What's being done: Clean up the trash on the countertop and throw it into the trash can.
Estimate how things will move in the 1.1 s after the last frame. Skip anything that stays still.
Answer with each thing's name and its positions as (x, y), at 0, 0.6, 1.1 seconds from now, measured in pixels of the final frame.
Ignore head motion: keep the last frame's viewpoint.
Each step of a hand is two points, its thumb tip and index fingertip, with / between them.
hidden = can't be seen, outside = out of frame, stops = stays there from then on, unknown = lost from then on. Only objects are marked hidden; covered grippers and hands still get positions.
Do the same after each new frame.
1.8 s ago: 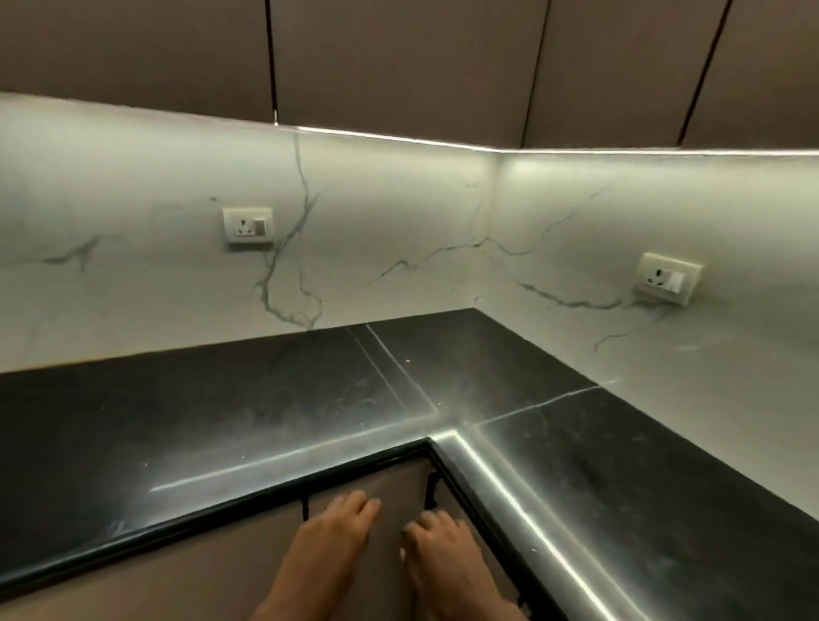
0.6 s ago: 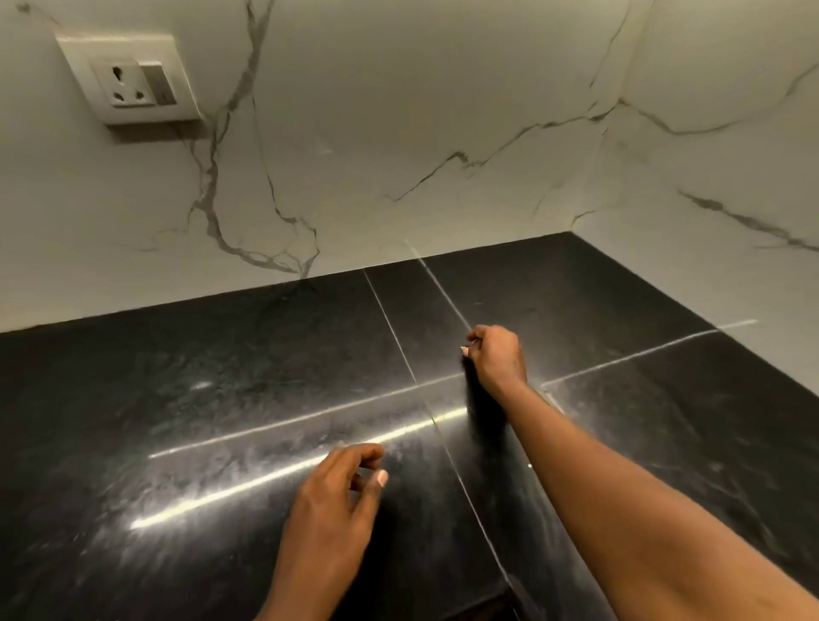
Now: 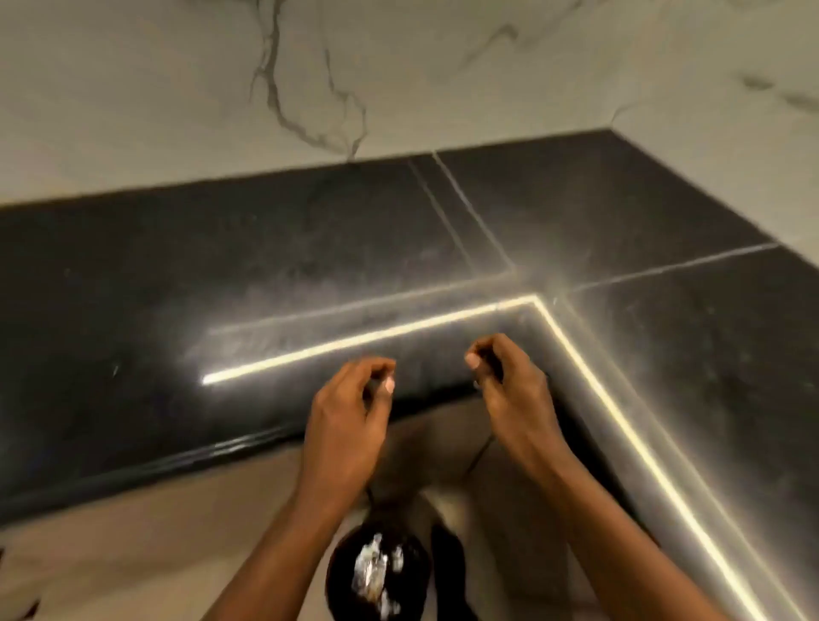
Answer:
left hand: (389, 383)/(395, 368) outside outside/(390, 567)
right hand: (474, 359)/(474, 365) (403, 597)/(383, 592) (519, 601)/(488, 587)

